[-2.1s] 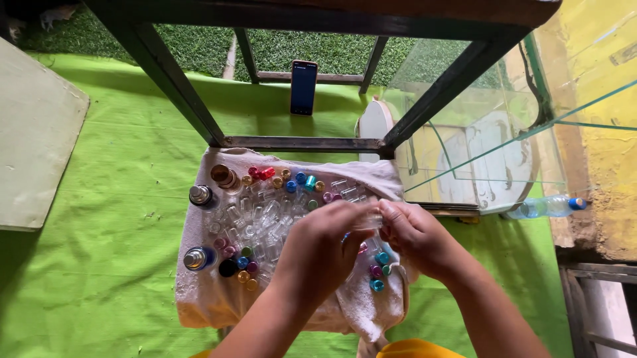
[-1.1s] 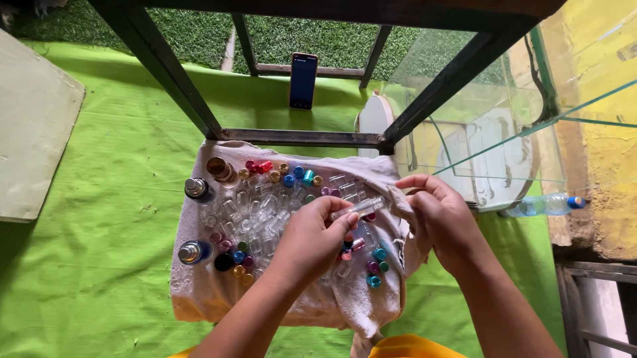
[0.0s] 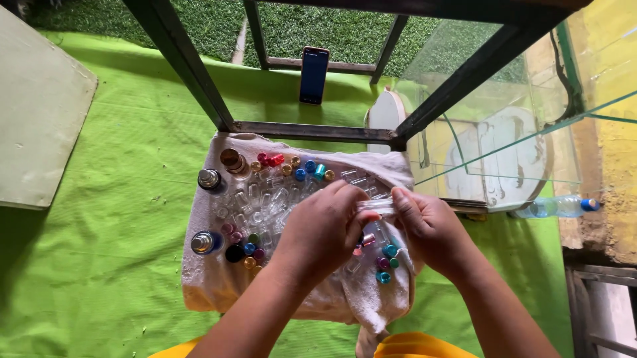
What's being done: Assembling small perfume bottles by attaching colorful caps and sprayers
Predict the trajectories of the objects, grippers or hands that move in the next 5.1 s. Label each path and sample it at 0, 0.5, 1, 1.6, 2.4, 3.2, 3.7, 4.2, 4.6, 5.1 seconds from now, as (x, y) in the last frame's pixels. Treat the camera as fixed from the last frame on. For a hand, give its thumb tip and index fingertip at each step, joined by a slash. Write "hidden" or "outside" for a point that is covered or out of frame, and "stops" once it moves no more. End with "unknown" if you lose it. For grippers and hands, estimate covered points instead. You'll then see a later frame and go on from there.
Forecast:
clear glass vial: (375, 206) (371, 201) (366, 204) (379, 201) (376, 211) (354, 214) (347, 211) (349, 213) (359, 216) (362, 219)
pale pink towel: (404, 249) (403, 250) (402, 248) (405, 249) (403, 258) (400, 269) (398, 274) (402, 275) (405, 264) (406, 253)
left hand: (370, 214)/(364, 206) (359, 185)/(357, 226) (348, 179)/(361, 218) (371, 209)/(363, 200) (378, 227)/(386, 183) (324, 171)/(383, 193) (309, 174)/(373, 192) (311, 170)/(380, 190) (342, 179)/(373, 200) (339, 172)/(382, 206)
right hand: (392, 190)/(399, 228) (393, 189)/(397, 223) (393, 190)/(398, 224) (397, 185)/(403, 225) (384, 189)/(392, 228) (366, 198)/(365, 195) (358, 212)/(354, 205) (361, 217)/(360, 211) (369, 220)/(368, 214) (380, 220)/(379, 213)

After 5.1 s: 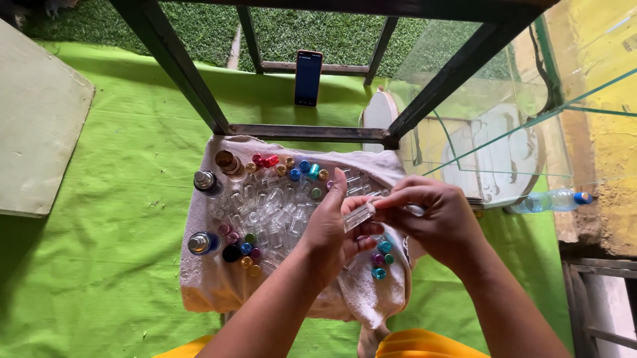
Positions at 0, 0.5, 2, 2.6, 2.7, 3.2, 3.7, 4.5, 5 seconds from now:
clear glass vial: (357, 217) (343, 218) (343, 224) (354, 218) (354, 214) (358, 214) (369, 206) (383, 203) (381, 199)
pale pink towel: (401, 249) (396, 265) (396, 275) (402, 248) (402, 241) (395, 263) (398, 249) (400, 239) (401, 238)
left hand: (335, 171)/(377, 203) (315, 167)/(374, 206) (297, 176)/(364, 172) (318, 170)/(357, 168) (327, 169)/(348, 170) (349, 209)/(355, 170) (357, 188)/(370, 223) (376, 213)/(362, 203) (375, 202)/(369, 205)
right hand: (375, 217)/(374, 210) (361, 214)/(355, 210) (351, 227)/(346, 224) (380, 204)/(378, 197) (388, 196)/(386, 190) (369, 214)/(362, 212) (390, 193)/(391, 214) (401, 183)/(406, 222) (404, 181)/(409, 220)

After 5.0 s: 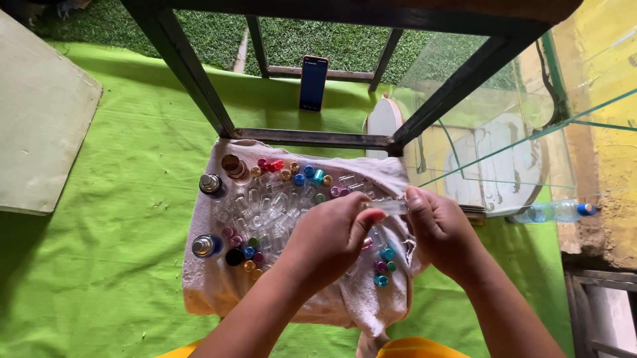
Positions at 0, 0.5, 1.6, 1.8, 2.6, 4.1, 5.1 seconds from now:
clear glass vial: (386, 207) (385, 209) (375, 211) (369, 204) (363, 234) (368, 210) (372, 214)
pale pink towel: (405, 246) (404, 247) (404, 265) (404, 257) (401, 272) (398, 259) (402, 270)
left hand: (381, 210)/(374, 213) (377, 201)/(378, 228) (389, 217)/(384, 211) (391, 213)/(387, 209) (364, 243)/(361, 255) (381, 244)/(376, 194) (381, 247)/(380, 195)
right hand: (409, 189)/(414, 228) (405, 195)/(408, 226) (390, 199)/(397, 226) (392, 201)/(390, 225) (370, 237)/(369, 231) (376, 222)/(369, 209) (369, 235)/(361, 225)

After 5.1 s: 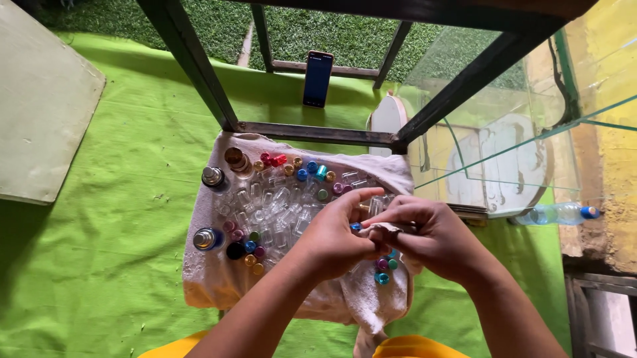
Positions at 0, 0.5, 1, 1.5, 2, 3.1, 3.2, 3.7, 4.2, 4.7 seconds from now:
clear glass vial: (375, 212) (378, 224) (380, 228) (380, 227) (366, 215) (368, 214) (371, 221) (392, 231) (314, 289) (330, 254)
pale pink towel: (404, 268) (402, 245) (406, 247) (416, 231) (400, 271) (405, 265) (406, 261) (420, 253) (460, 341) outside
left hand: (384, 245)/(384, 192) (387, 254)/(382, 198) (391, 260)/(390, 203) (383, 260)/(384, 201) (378, 248)/(373, 190) (374, 245)/(373, 187) (374, 252)/(379, 197) (403, 262)/(395, 205) (354, 305)/(305, 252) (346, 260)/(314, 233)
right hand: (372, 232)/(364, 222) (393, 214)/(390, 205) (390, 223)/(380, 214) (405, 198)/(409, 185) (372, 236)/(360, 227) (382, 234)/(373, 230) (383, 228)/(373, 222) (415, 187)/(419, 178) (466, 258)/(470, 249) (392, 272)/(393, 256)

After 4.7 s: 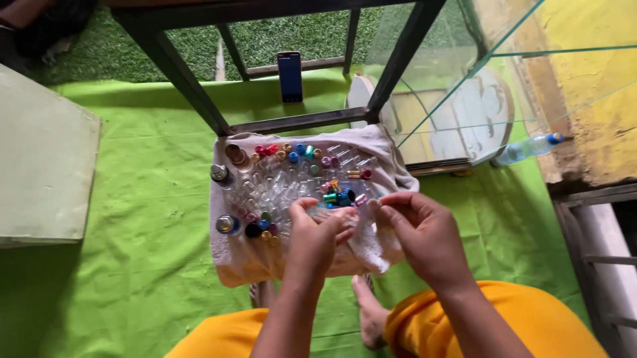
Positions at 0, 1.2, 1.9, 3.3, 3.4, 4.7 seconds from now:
clear glass vial: (329, 213) (337, 221) (324, 216) (327, 239) (328, 229) (347, 202)
pale pink towel: (393, 189) (393, 189) (393, 189) (393, 189) (393, 189) (370, 232)
left hand: (343, 213)/(314, 200) (347, 223)/(342, 212) (328, 215)/(325, 217) (318, 252)/(334, 233) (330, 235)/(335, 220) (349, 208)/(352, 191)
right hand: (380, 210)/(378, 198) (364, 222)/(358, 211) (393, 182)/(390, 181) (377, 195)/(375, 196) (367, 206)/(362, 203) (360, 186)/(374, 209)

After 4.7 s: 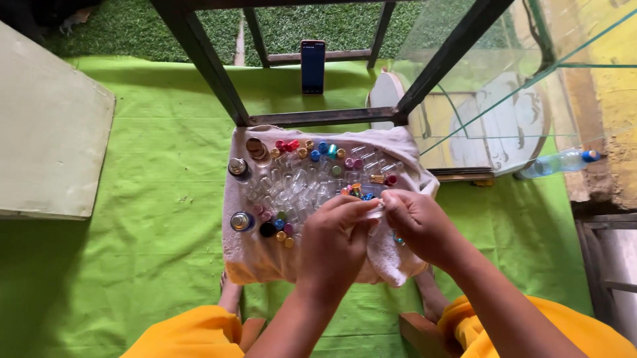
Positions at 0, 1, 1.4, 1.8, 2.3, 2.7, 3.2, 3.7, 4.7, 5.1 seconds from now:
clear glass vial: (369, 211) (366, 210) (357, 197) (356, 185) (360, 192) (355, 176) (307, 222) hidden hidden hidden
small clear glass vial: hidden hidden hidden hidden hidden hidden hidden hidden (347, 185) (348, 165)
pale pink towel: (390, 244) (414, 241) stops
thin small stick: hidden hidden hidden (369, 177) (367, 183) (384, 184) (403, 186) (396, 189) (369, 169) (362, 177)
left hand: (372, 218)/(378, 201) (376, 221)/(376, 209) (350, 196)/(351, 206) (343, 184)/(349, 193) (352, 183)/(361, 198) (355, 178)/(356, 169) (305, 235)/(296, 233) (277, 244)/(282, 241) (373, 175)/(366, 170) (366, 181)/(365, 183)
right hand: (384, 194)/(397, 220) (378, 184)/(389, 204) (395, 179)/(375, 196) (380, 182)/(373, 175) (371, 180)/(364, 190) (370, 196)/(374, 211) (397, 197)/(397, 195) (390, 201)/(392, 198) (378, 172)/(376, 166) (362, 178)/(363, 173)

